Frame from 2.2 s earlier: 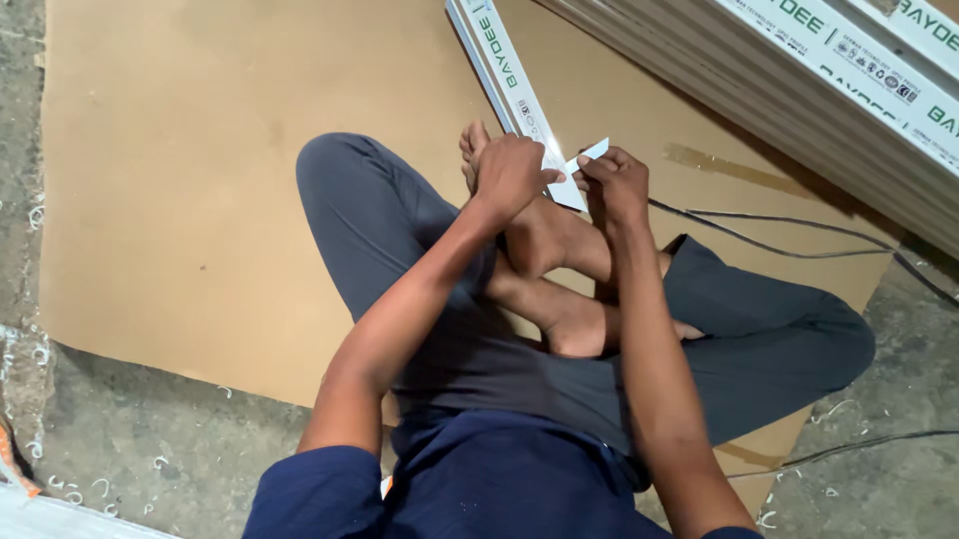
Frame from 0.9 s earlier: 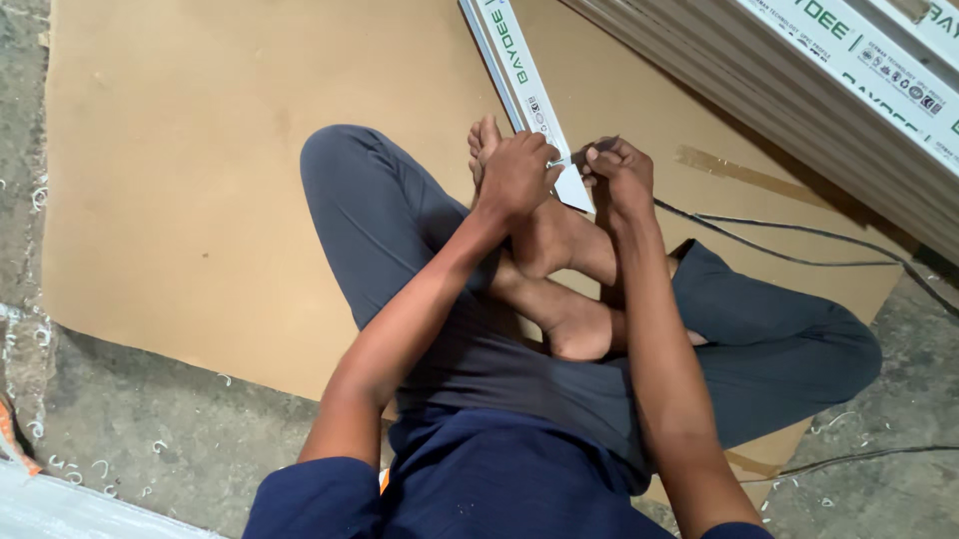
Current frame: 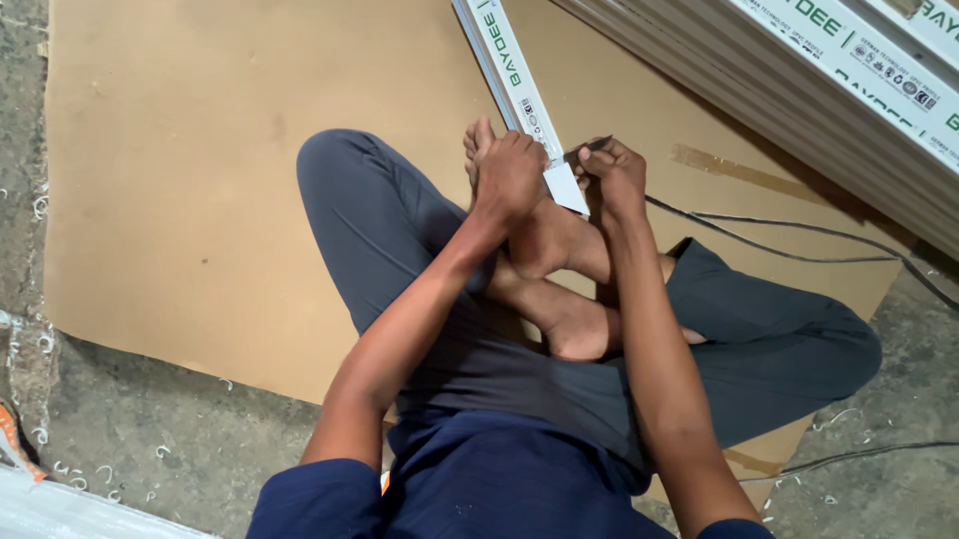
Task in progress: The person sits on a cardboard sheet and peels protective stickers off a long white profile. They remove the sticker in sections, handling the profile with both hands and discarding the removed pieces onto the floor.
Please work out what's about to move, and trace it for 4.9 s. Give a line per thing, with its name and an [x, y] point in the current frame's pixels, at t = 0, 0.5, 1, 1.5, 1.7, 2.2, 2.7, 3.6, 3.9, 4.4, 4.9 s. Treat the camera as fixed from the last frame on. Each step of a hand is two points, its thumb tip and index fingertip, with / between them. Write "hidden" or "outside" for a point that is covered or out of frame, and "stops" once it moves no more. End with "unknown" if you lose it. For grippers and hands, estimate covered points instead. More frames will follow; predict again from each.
right hand: [581, 150]/[585, 153] [580, 147]/[585, 147] [597, 128]/[592, 122] [589, 144]/[583, 122] [587, 150]/[583, 122] [593, 147]/[575, 118] [594, 146]/[571, 119] [596, 148]/[570, 121] [591, 154]/[563, 133] [586, 137]/[566, 127] [584, 144]/[577, 147]

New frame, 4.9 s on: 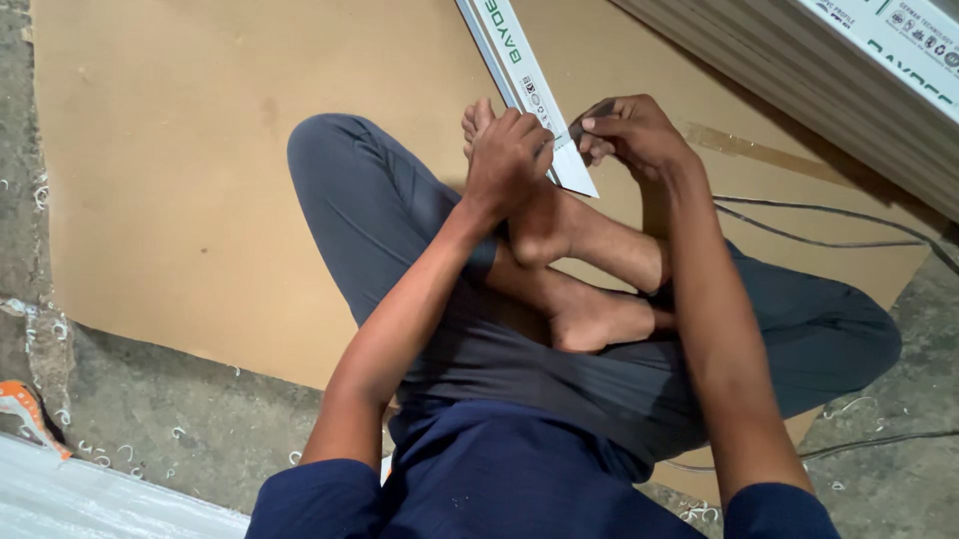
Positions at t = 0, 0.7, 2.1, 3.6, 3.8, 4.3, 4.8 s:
left hand: [550, 144]/[545, 143] [548, 141]/[547, 130] [547, 139]/[538, 136] [556, 128]/[546, 122] [560, 125]/[553, 124] [551, 147]/[544, 127] [555, 141]/[545, 122]
right hand: [589, 122]/[582, 126] [588, 110]/[587, 120] [592, 94]/[580, 105] [571, 130]/[566, 117] [574, 128]/[570, 116] [574, 127]/[569, 117] [579, 138]/[568, 110]

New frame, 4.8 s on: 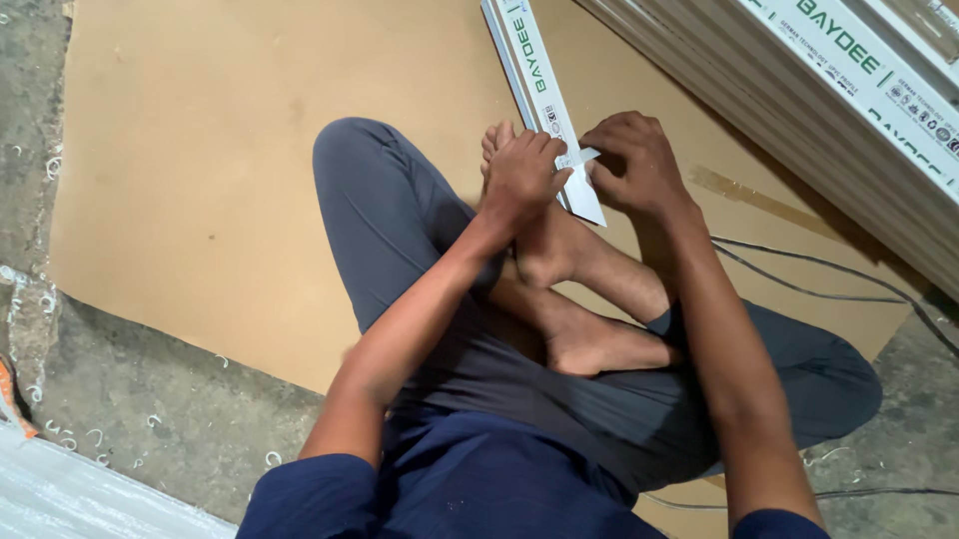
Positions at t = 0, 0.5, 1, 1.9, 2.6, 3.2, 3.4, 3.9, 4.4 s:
thin metal blade: [584, 156] [591, 148] [589, 144] [584, 138] [589, 138] [591, 141] [592, 139] [588, 138] [584, 127]
left hand: [570, 170]/[563, 150] [566, 170]/[563, 143] [565, 167]/[562, 147] [562, 146]/[557, 143] [549, 167]/[547, 142] [545, 151]/[560, 129] [549, 151]/[561, 128] [563, 157]/[556, 123] [559, 149]/[557, 127]
right hand: [594, 169]/[586, 141] [590, 151]/[579, 120] [593, 145]/[588, 118] [585, 142]/[586, 127] [587, 140]/[584, 127] [591, 142]/[587, 133] [590, 142]/[586, 130] [594, 146]/[587, 133] [588, 131]/[585, 121]

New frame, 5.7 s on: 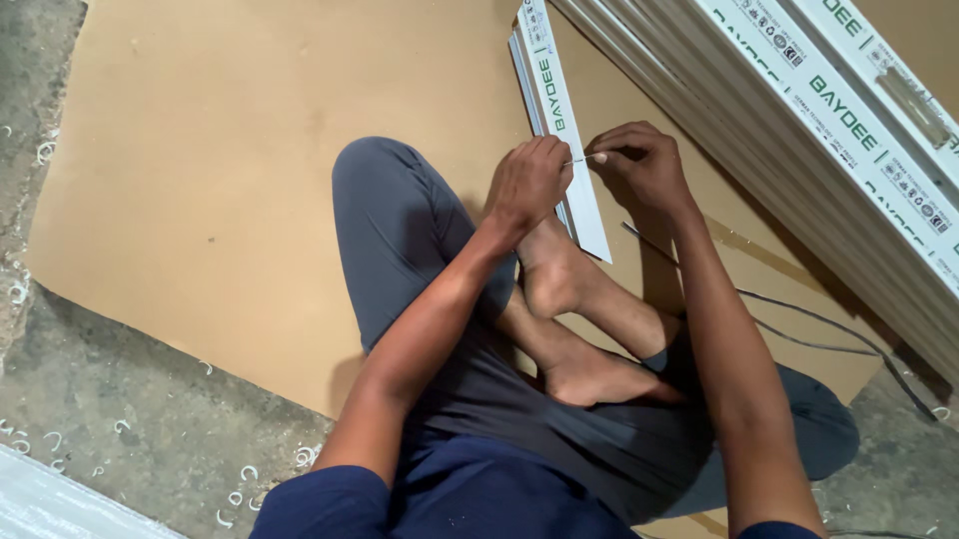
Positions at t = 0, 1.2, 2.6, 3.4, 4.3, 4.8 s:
short white profile with printed film: [556, 139] [578, 157] [571, 211] [583, 206] stops
thin metal blade: [590, 156] [600, 113] [551, 38] [654, 228] [665, 257] [666, 256]
left hand: [568, 166]/[562, 161] [577, 123]/[568, 124] [513, 55]/[505, 61] [615, 254]/[611, 246] [626, 285]/[624, 276] [631, 282]/[627, 273]
right hand: [598, 158]/[596, 149] [606, 248]/[632, 241] [547, 163]/[549, 149] [610, 218]/[615, 181] [637, 242]/[640, 221] [640, 241]/[640, 221]

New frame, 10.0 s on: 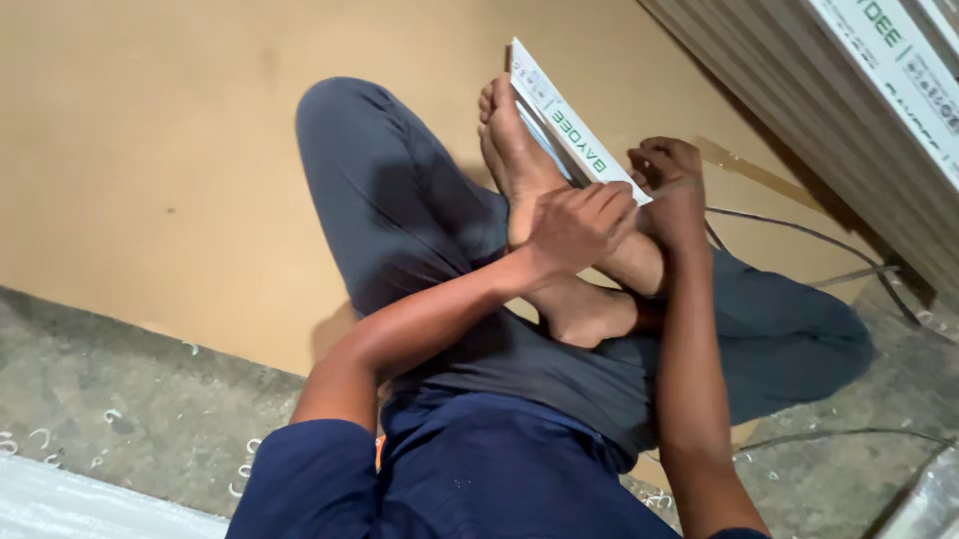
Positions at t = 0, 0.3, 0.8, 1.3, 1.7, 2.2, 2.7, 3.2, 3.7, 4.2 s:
thin metal blade: [664, 192] [663, 191] [664, 190] [651, 197] [638, 164] [639, 170] [640, 162] [634, 164] [631, 163] [617, 166]
left hand: [633, 209]/[626, 200] [632, 209]/[624, 202] [633, 208]/[624, 199] [627, 207]/[623, 197] [607, 182]/[600, 176] [608, 183]/[605, 175] [614, 168]/[612, 150] [617, 168]/[605, 156] [613, 170]/[601, 164] [600, 161]/[600, 167]
right hand: [635, 174]/[636, 156] [633, 174]/[634, 155] [634, 175]/[635, 156] [626, 175]/[633, 156] [627, 178]/[629, 158] [681, 160]/[692, 125] [649, 177]/[649, 159] [643, 174]/[639, 175] [642, 172]/[641, 164] [625, 179]/[631, 167]

